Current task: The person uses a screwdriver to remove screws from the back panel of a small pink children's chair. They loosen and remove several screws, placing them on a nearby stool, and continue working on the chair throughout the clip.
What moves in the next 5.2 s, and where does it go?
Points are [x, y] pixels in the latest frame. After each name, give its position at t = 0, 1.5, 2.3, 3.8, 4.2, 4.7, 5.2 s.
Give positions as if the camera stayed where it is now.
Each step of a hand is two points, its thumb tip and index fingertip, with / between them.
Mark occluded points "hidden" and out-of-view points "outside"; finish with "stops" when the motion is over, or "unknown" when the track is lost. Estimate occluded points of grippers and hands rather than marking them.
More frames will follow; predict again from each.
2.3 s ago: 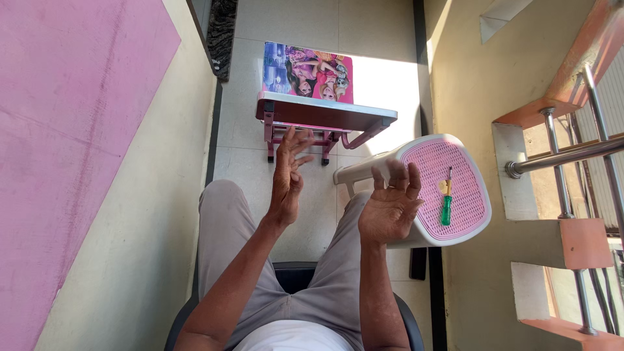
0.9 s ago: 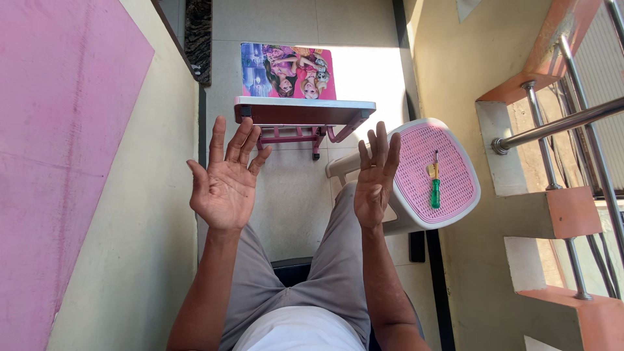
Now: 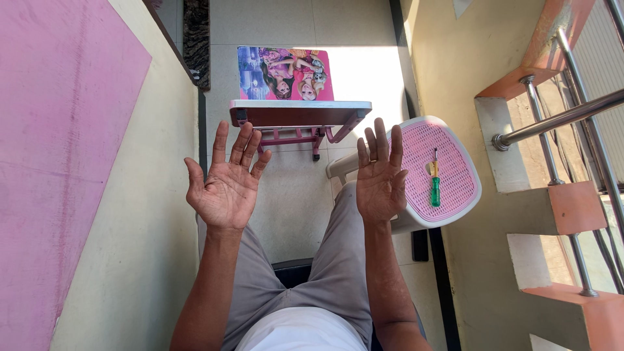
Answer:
small pink children's chair: [292, 107] [292, 107] [292, 107] [301, 115] [298, 142] [297, 143] [298, 135]
left hand: [184, 159]/[225, 123] [224, 174]/[247, 130] [224, 169]/[263, 140] [315, 119]/[289, 115] [309, 124]/[283, 118] [311, 112]/[281, 101] [313, 99]/[290, 87]
right hand: [404, 172]/[397, 130] [383, 178]/[378, 133] [380, 171]/[354, 143] [349, 209]/[357, 192] [352, 206]/[357, 191] [344, 210]/[349, 194] [338, 212]/[342, 195]

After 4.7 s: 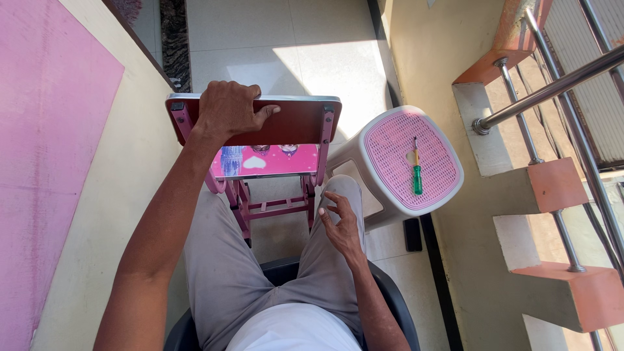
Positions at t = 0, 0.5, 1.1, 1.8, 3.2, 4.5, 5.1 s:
green-handled screwdriver: [416, 168] [416, 168] [416, 168] [416, 168] [423, 162] [345, 153] [343, 148]
left hand: [276, 114]/[246, 105] [277, 100]/[254, 90] [283, 99]/[251, 101] [287, 103]/[256, 105] [279, 92]/[248, 93] [285, 99]/[252, 100] [285, 100]/[254, 99]
right hand: [318, 209]/[324, 193] [313, 212]/[318, 195] [311, 199]/[316, 184] [314, 180]/[320, 166] [425, 175]/[434, 179] [346, 172]/[355, 164] [345, 162]/[350, 163]

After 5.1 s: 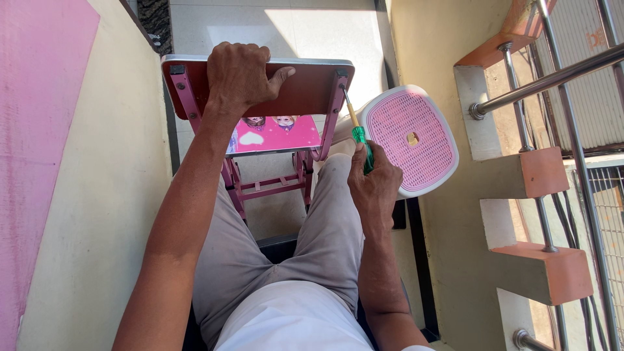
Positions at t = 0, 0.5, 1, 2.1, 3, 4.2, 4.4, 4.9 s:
green-handled screwdriver: [358, 131] [351, 131] [352, 129] [357, 146] [357, 146] [366, 148] [363, 146] [388, 167]
left hand: [292, 73]/[257, 70] [293, 74]/[257, 73] [294, 75]/[262, 67] [309, 147]/[295, 137] [330, 122]/[339, 126] stops
right hand: [359, 146]/[362, 147] [348, 148]/[357, 146] [345, 145]/[357, 148] [350, 166]/[361, 164] [351, 165]/[360, 164] [360, 170]/[374, 159] [353, 169]/[369, 156] [384, 195]/[395, 177]

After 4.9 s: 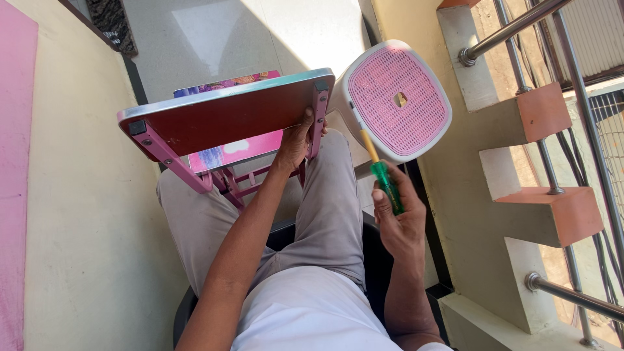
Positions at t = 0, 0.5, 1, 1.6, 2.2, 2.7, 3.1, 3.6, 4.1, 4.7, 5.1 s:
small pink children's chair: [234, 127] [238, 134] [240, 126] [242, 129] [241, 135] [240, 136] [239, 136] [241, 132] [248, 124] [245, 128] [259, 137]
green-handled screwdriver: [376, 163] [367, 125] [363, 72] [365, 81] [359, 163] [349, 171] [350, 170] [348, 172] [350, 169] [426, 255] [440, 284]
pink and white plastic stool: [394, 102] [393, 106] [396, 77] [396, 79] [401, 81] stops
left hand: [309, 114]/[322, 117] [311, 118]/[323, 120] [307, 123]/[318, 123] [310, 126]/[320, 125] [315, 128]/[327, 126] [316, 129]/[327, 128] [317, 127]/[328, 127] [321, 122]/[331, 127] [328, 121]/[338, 129] [326, 125]/[334, 132] [328, 149]/[338, 152]
right hand: [377, 191]/[387, 167] [355, 137]/[377, 130] [356, 79]/[371, 80] [356, 84]/[372, 89] [355, 171]/[363, 165] [346, 180]/[347, 176] [365, 175]/[342, 178] [358, 177]/[335, 183] [351, 174]/[338, 182] [418, 256]/[425, 281] [429, 279]/[422, 300]

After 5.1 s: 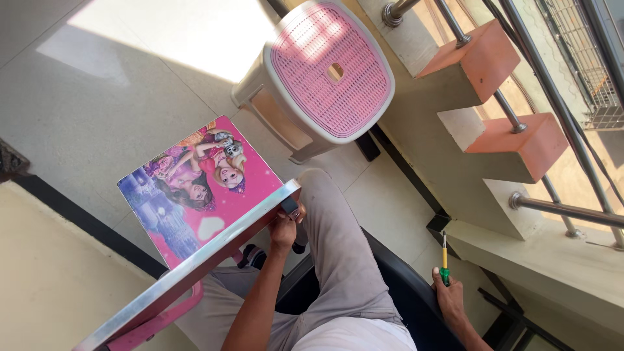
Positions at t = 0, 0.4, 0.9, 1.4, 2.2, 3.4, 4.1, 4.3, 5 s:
small pink children's chair: [200, 239] [218, 235] [263, 242] [243, 260] [250, 269] [244, 276] stops
green-handled screwdriver: [445, 266] [452, 304] [462, 321] [429, 270] [378, 283] [388, 298] [375, 303] [373, 302] [376, 294]
left hand: [280, 210]/[293, 203] [277, 203]/[297, 179] [321, 206]/[337, 187] [321, 213]/[336, 196] [326, 217]/[335, 212] [320, 242]/[312, 244] [361, 281]/[375, 280] [359, 283]/[373, 278] [362, 277]/[371, 269]
right hand: [433, 267]/[434, 288] [438, 301]/[436, 324] [453, 321]/[451, 345] [431, 294]/[416, 293] [385, 302]/[371, 293] [410, 323]/[389, 297] [373, 336]/[382, 304] [377, 347]/[381, 309] [382, 329]/[377, 305]

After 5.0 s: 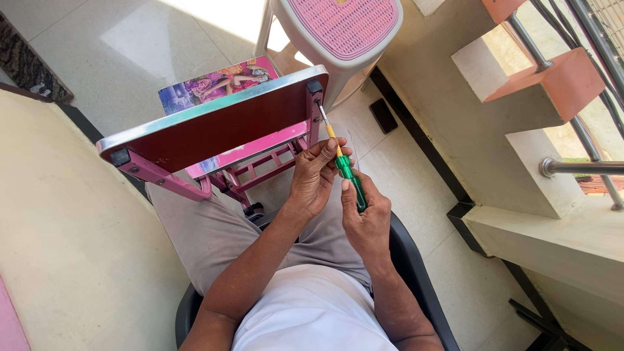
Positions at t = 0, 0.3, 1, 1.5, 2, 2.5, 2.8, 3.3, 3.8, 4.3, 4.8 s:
green-handled screwdriver: [341, 157] [338, 158] [342, 161] [339, 162] [342, 167] [343, 165] [344, 165] [347, 168] [358, 188] stops
left hand: [331, 145]/[341, 144] [328, 144]/[341, 143] [332, 150]/[346, 149] [331, 151]/[342, 148] [335, 156]/[341, 154] [334, 155]/[346, 151] [335, 155]/[343, 152] [340, 156]/[348, 154] [349, 174]/[355, 171] [349, 180]/[361, 175] [346, 170]/[354, 168]
right hand: [343, 184]/[343, 173] [336, 186]/[348, 167] [347, 185]/[349, 178] [343, 185]/[350, 171] [347, 200]/[351, 192] [345, 196]/[358, 183] [346, 196]/[361, 183] [349, 199]/[361, 188] [362, 218]/[369, 204] [360, 222]/[374, 202] [361, 219]/[368, 201]

